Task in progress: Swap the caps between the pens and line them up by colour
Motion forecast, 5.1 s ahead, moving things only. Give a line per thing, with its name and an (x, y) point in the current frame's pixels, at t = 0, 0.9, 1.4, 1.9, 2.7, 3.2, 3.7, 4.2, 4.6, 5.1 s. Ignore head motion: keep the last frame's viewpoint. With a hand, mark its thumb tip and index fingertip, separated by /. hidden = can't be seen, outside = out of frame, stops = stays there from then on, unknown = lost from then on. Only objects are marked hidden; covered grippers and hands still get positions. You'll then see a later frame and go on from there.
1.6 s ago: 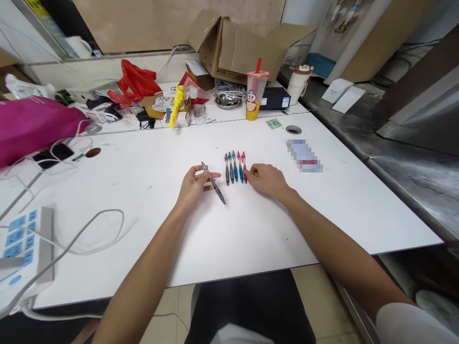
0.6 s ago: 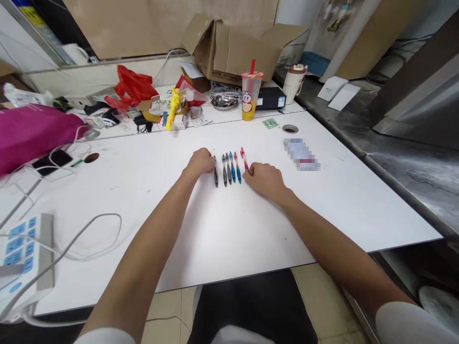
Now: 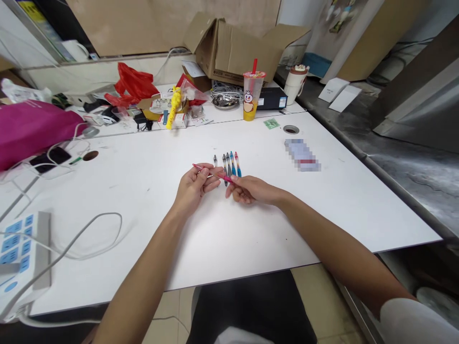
red gel pen with red grip: (215, 175) (211, 174) (213, 172) (201, 171) (203, 171) (205, 173) (206, 174) (212, 175) stops
left hand: (209, 166)/(211, 168) (205, 168)/(207, 172) (199, 170)/(202, 173) (188, 169)/(192, 171) (189, 169)/(194, 169) (197, 169)/(201, 171) (197, 169)/(200, 171) (200, 168)/(203, 171) (210, 170)/(213, 173) (208, 170)/(207, 168)
right hand: (230, 174)/(232, 193) (232, 176)/(232, 166) (232, 175)/(231, 172) (245, 160)/(247, 160) (236, 172)/(236, 173) (233, 174)/(228, 172) (232, 178)/(229, 176) (231, 179)/(228, 176) (230, 178)/(227, 179) (229, 177)/(233, 183)

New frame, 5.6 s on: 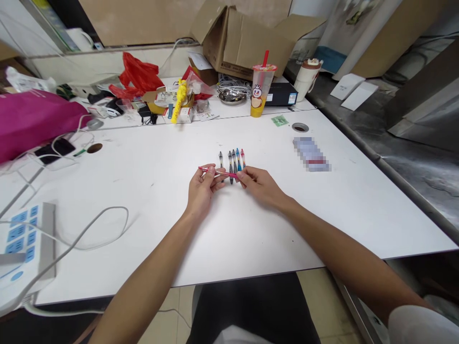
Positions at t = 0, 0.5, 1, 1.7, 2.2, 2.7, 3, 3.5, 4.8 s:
red gel pen with red grip: (221, 173) (218, 172) (216, 178) (252, 163) stops
red gel pen with blue grip: (244, 161) (244, 161) (244, 161) (244, 161) (243, 164) (249, 154) (226, 170) (223, 176) (215, 170)
left hand: (214, 167)/(214, 166) (215, 167)/(214, 164) (211, 165)/(203, 153) (200, 161)/(204, 186) (204, 165)/(209, 168) (212, 174)/(211, 167) (206, 161)/(214, 163) (211, 163)/(216, 171) (195, 165)/(203, 170)
right hand: (236, 175)/(239, 182) (234, 176)/(238, 192) (234, 183)/(240, 194) (254, 170)/(262, 182) (246, 182)/(241, 163) (257, 156)/(249, 153) (249, 168)/(239, 168) (235, 180)/(233, 183) (245, 167)/(246, 163)

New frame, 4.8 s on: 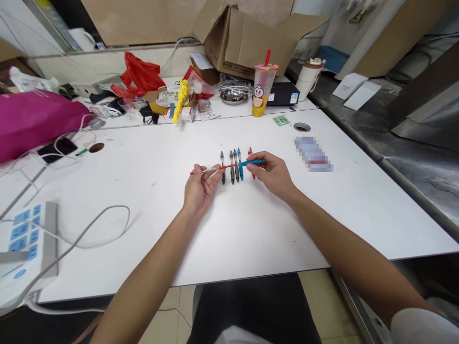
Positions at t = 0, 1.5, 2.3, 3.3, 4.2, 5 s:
red gel pen with blue grip: (217, 169) (214, 168) (205, 168) (213, 169) (216, 170) (225, 174)
left hand: (197, 164)/(204, 170) (194, 159)/(201, 167) (191, 159)/(200, 168) (199, 159)/(206, 168) (200, 160)/(206, 168) (221, 167)/(220, 169)
right hand: (247, 166)/(248, 162) (245, 167)/(247, 170) (250, 162)/(252, 170) (246, 167)/(246, 175) (242, 175)/(240, 173) (240, 174)/(239, 177)

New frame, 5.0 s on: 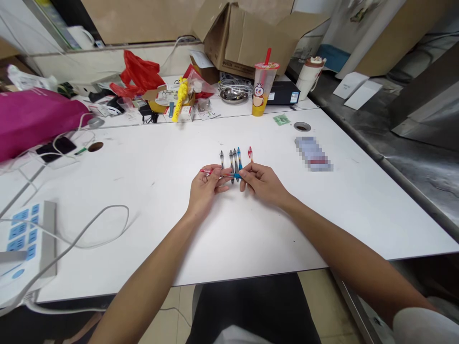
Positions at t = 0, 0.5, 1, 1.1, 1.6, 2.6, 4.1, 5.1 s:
red gel pen with blue grip: (224, 174) (223, 172) (222, 172) (223, 172) (220, 173) (250, 160) (246, 164) (246, 164)
blue gel pen: (240, 162) (240, 162) (240, 162) (240, 162) (240, 162) (240, 162) (234, 150) (221, 171)
left hand: (220, 166)/(220, 168) (217, 165)/(214, 170) (217, 165)/(213, 168) (217, 165)/(213, 169) (217, 166)/(212, 168) (220, 169)/(220, 164) (208, 164)/(215, 163) (213, 162)/(214, 168)
right hand: (240, 174)/(239, 176) (238, 176)/(238, 175) (239, 174)/(239, 177) (238, 174)/(240, 179) (237, 176)/(240, 190) (247, 170)/(258, 182) (253, 163)/(247, 160) (240, 173)/(240, 166)

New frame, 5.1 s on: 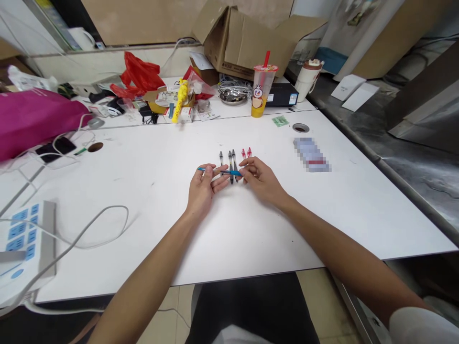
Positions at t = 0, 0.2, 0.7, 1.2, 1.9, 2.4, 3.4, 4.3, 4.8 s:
blue gel pen: (221, 172) (221, 172) (222, 172) (212, 168) (215, 169) (198, 167) (202, 168) (214, 168) (214, 169)
left hand: (212, 163)/(213, 169) (212, 165)/(212, 169) (212, 165)/(211, 169) (196, 165)/(197, 170) (206, 163)/(203, 167) (191, 162)/(192, 164) (199, 163)/(201, 167) (206, 164)/(205, 168) (206, 163)/(204, 167)
right hand: (239, 173)/(240, 167) (238, 176)/(239, 166) (237, 174)/(236, 169) (250, 160)/(253, 159) (239, 170)/(245, 176) (243, 168)/(244, 168) (244, 168)/(245, 176) (251, 159)/(240, 166) (242, 173)/(239, 168)

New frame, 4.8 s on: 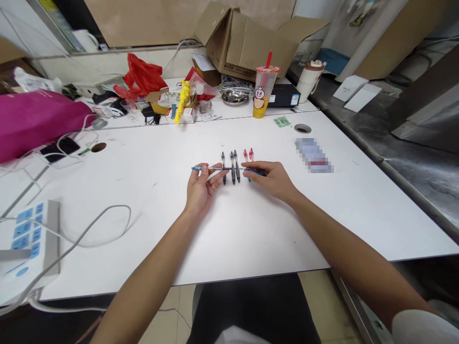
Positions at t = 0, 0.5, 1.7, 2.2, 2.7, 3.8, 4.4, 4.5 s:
blue gel pen: (217, 169) (219, 170) (226, 174) (222, 175) (215, 180) (234, 166) (244, 165) (244, 165)
left hand: (208, 163)/(207, 167) (210, 164)/(208, 167) (219, 168)/(217, 169) (218, 167)/(216, 171) (214, 167)/(204, 158) (219, 170)/(214, 162) (218, 173)/(221, 172) (219, 173)/(221, 172)
right hand: (244, 173)/(241, 168) (244, 174)/(239, 171) (240, 178)/(241, 181) (238, 178)/(242, 188) (243, 175)/(241, 184) (239, 189)/(231, 179) (245, 181)/(240, 177) (244, 183)/(238, 174)

